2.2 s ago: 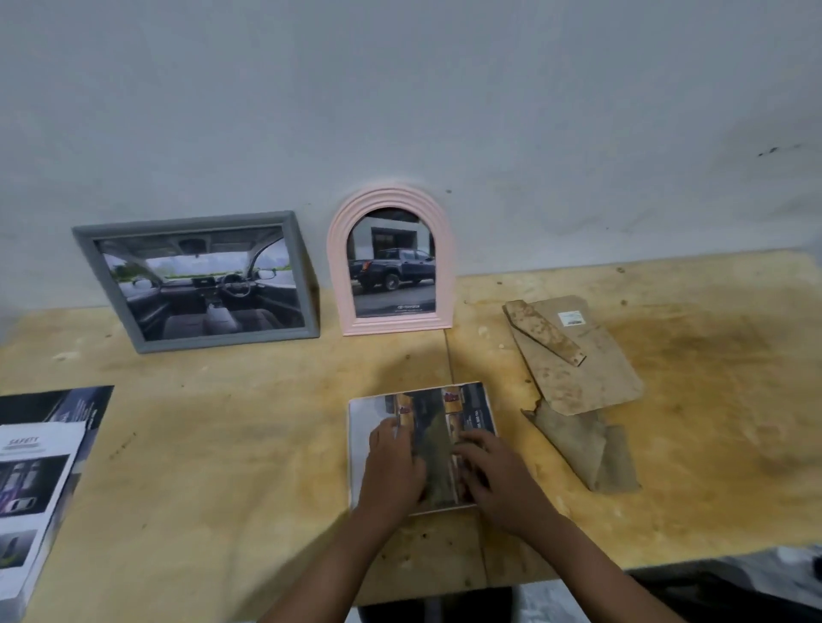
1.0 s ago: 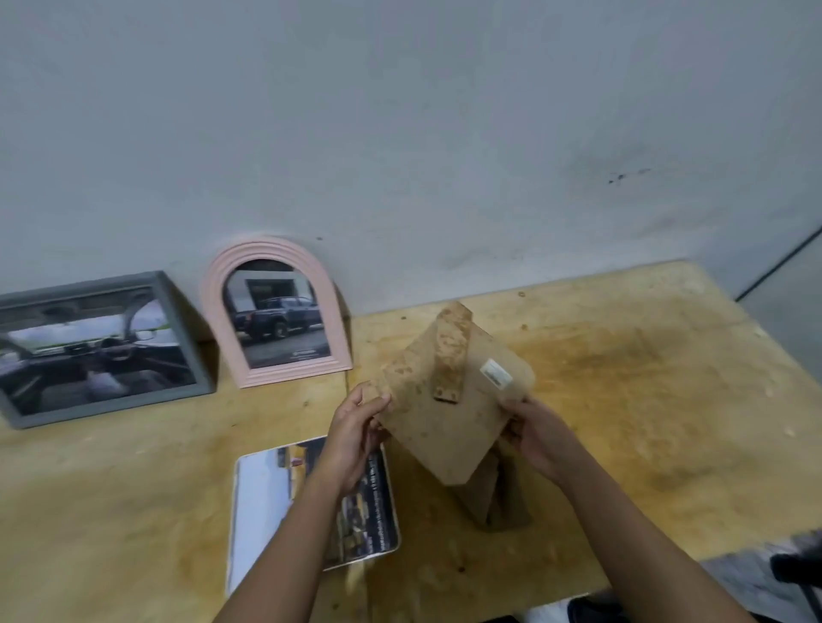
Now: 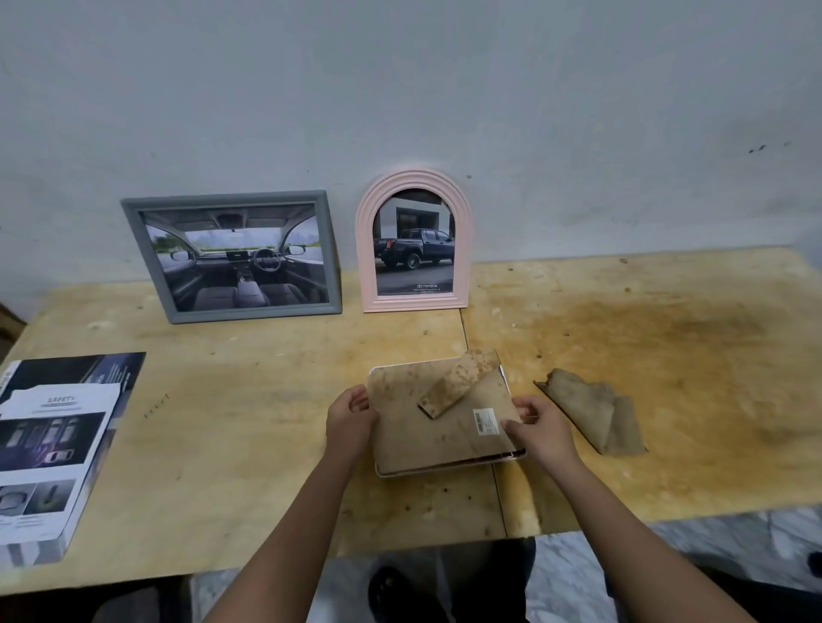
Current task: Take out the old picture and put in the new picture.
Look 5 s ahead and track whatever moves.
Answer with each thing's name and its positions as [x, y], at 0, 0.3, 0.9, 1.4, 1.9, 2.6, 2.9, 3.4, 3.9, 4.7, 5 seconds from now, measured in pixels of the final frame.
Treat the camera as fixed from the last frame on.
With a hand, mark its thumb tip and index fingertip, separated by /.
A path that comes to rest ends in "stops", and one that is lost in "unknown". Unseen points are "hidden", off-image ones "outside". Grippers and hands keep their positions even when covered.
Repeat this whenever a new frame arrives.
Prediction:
brown back panel with stand: [443, 415] [443, 415] [430, 422] [409, 430] stops
left hand: [373, 414]/[365, 390] [385, 427]/[371, 397] [357, 432]/[363, 420] [342, 439]/[344, 438] [356, 442]/[344, 426] [358, 439]/[341, 438] [356, 432]/[337, 410] [355, 460]/[364, 406] [355, 433]/[359, 384] [413, 441]/[392, 394] [406, 447]/[394, 390]
right hand: [502, 424]/[509, 405] [506, 433]/[513, 401] [498, 440]/[496, 417] [480, 445]/[477, 427] [454, 460]/[473, 413] [454, 458]/[474, 414] [454, 455]/[470, 417] [463, 445]/[461, 415] [451, 454]/[455, 397] [442, 462]/[418, 401] [445, 464]/[416, 407]

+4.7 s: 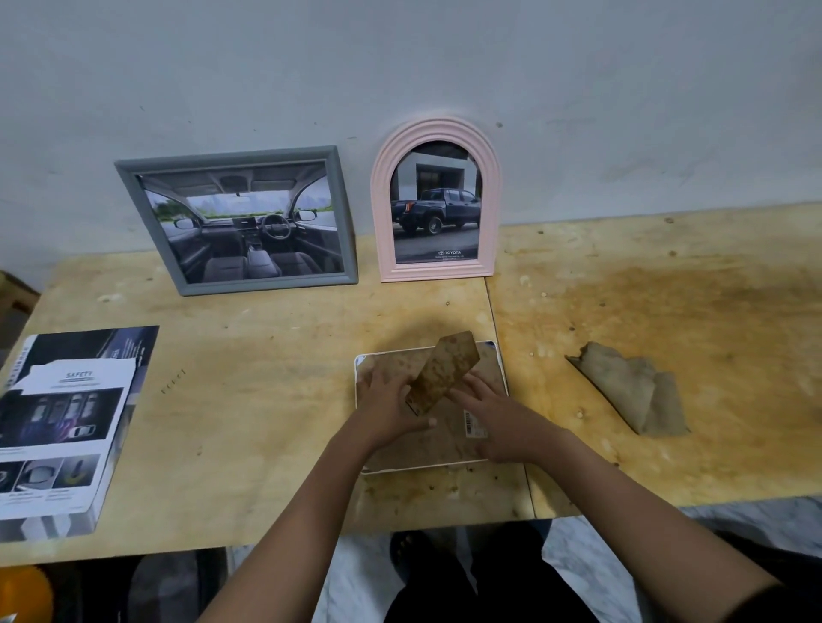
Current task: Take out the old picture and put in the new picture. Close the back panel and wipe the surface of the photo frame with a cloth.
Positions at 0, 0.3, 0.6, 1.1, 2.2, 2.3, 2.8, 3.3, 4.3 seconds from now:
white photo frame with car picture: [432, 406] [432, 406] [432, 406] [434, 404] [448, 376] [450, 377] [449, 379] [450, 379] [440, 380]
brown wiping cloth: [633, 388] [633, 388] [633, 388] [633, 388] [633, 388] [633, 388] [641, 388] [623, 358] [492, 323]
left hand: [436, 420]/[413, 370] [429, 425]/[414, 366] [418, 444]/[406, 372] [356, 427]/[361, 425] [371, 394]/[382, 382] [374, 400]/[382, 386] [376, 423]/[378, 403] [410, 438]/[387, 405] [382, 434]/[375, 423]
right hand: [466, 442]/[441, 379] [470, 443]/[439, 384] [473, 446]/[473, 398] [480, 422]/[503, 394] [529, 374]/[532, 355] [528, 378]/[531, 355] [594, 358]/[592, 340] [638, 367]/[638, 365] [477, 332]/[471, 313]

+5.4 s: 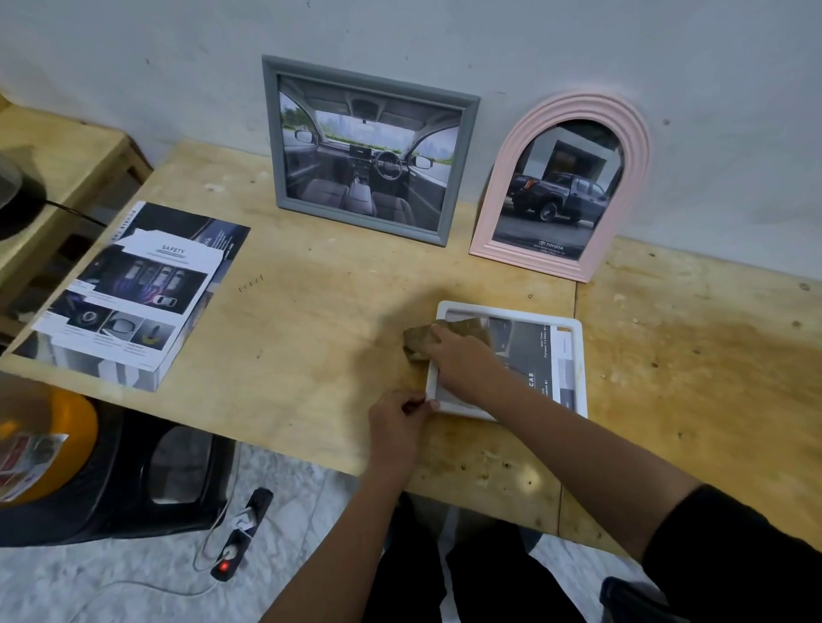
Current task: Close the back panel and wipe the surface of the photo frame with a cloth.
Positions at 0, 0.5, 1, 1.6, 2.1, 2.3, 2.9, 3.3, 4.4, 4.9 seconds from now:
brown wiping cloth: [444, 339] [438, 376] [470, 387] [509, 399] [597, 411] [613, 385] [597, 379] [582, 326] [595, 346] [575, 385]
left hand: [436, 399]/[426, 392] [417, 410]/[426, 405] [438, 336]/[437, 338] [435, 340]/[434, 343] [436, 338]/[436, 339] [433, 340]/[431, 334] [435, 343]/[425, 322] stops
right hand: [444, 358]/[422, 346] [419, 387]/[415, 386] [426, 421]/[419, 408] [500, 447]/[474, 413] [601, 432]/[588, 407] [625, 398]/[621, 372] [564, 381]/[569, 347] [550, 327]/[540, 300] [572, 360]/[551, 331] [589, 398]/[566, 385]

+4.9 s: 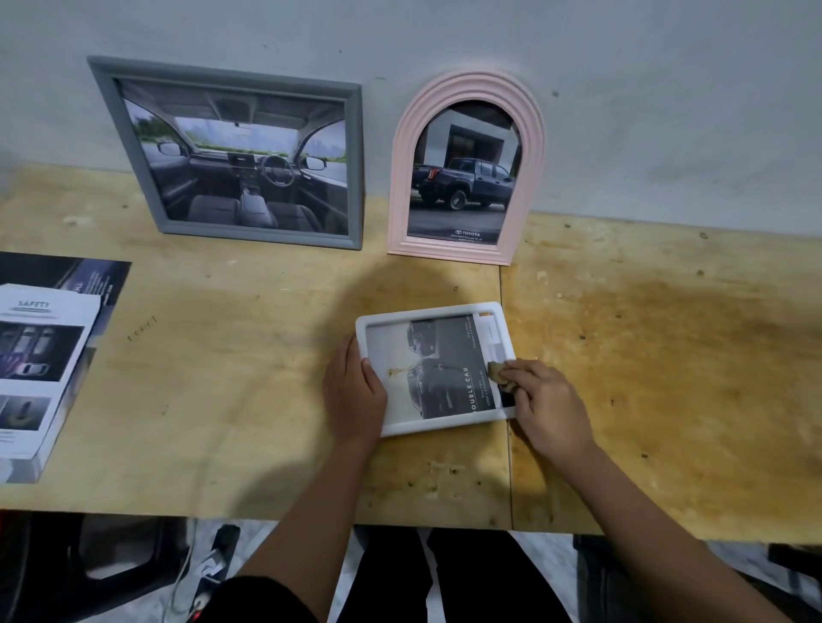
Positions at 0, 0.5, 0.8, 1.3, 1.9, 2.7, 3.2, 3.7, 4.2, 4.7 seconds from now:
brown wiping cloth: [507, 378] [544, 508] [485, 422] [460, 343] [401, 355] [432, 405] [479, 376] [397, 380] [466, 382] [602, 395]
left hand: [363, 361]/[351, 339] [365, 361]/[356, 339] [364, 359]/[354, 336] [372, 393]/[348, 365] [382, 395]/[346, 362] [378, 400]/[348, 365] [373, 398]/[344, 363] [382, 401]/[349, 366] [381, 403]/[348, 367] [383, 408]/[349, 369]
right hand: [523, 387]/[500, 376] [502, 400]/[506, 397] [493, 375]/[483, 389] [444, 362]/[460, 324] [406, 386]/[401, 339] [464, 412]/[421, 407] [487, 366]/[460, 363] [416, 413]/[383, 393] [501, 410]/[457, 392] [573, 422]/[575, 371]

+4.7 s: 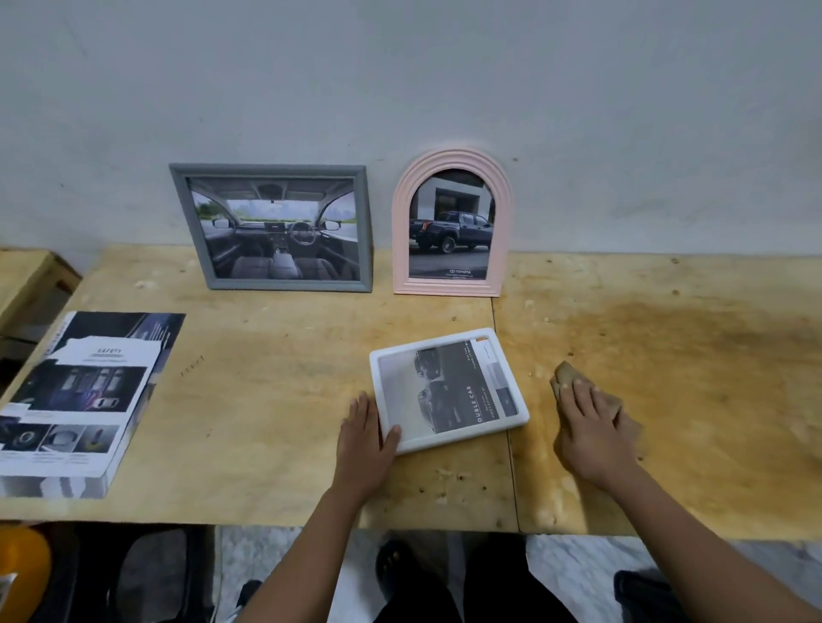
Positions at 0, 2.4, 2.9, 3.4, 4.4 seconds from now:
white photo frame with car picture: [448, 390] [551, 290] [631, 243] [667, 213] [669, 239]
brown wiping cloth: [593, 403] [594, 420] stops
right hand: [567, 428]/[565, 382] [553, 320]/[533, 286] [612, 272]/[616, 245] [630, 249]/[637, 254] [666, 289]/[657, 288]

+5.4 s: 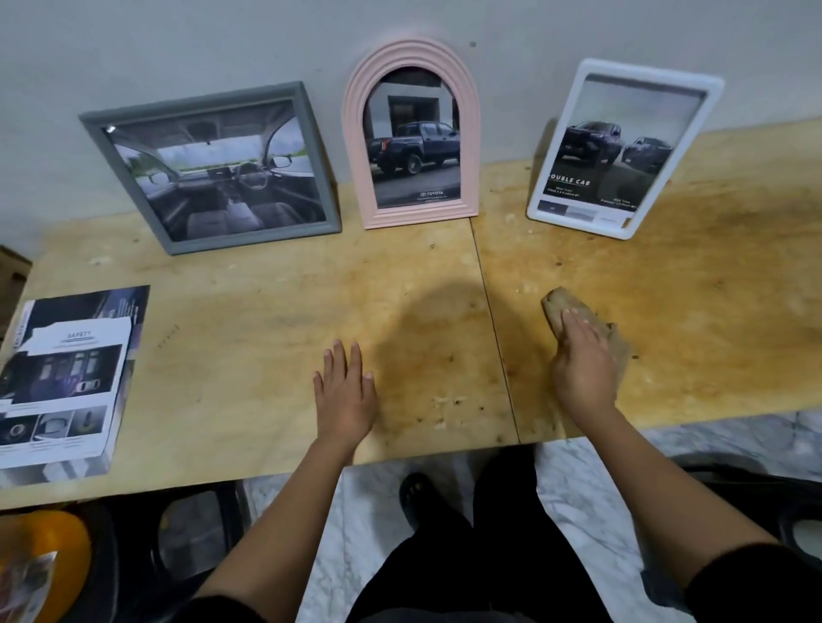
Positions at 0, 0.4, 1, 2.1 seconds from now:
brown wiping cloth: [581, 334] [449, 376] [435, 335] [431, 398]
left hand: [364, 370]/[350, 340] [379, 377]/[360, 347] [426, 351]/[421, 321] [391, 358]/[394, 378]
right hand: [574, 350]/[568, 311] [452, 422]/[436, 380] [441, 308]/[443, 305] [450, 391]/[467, 381]

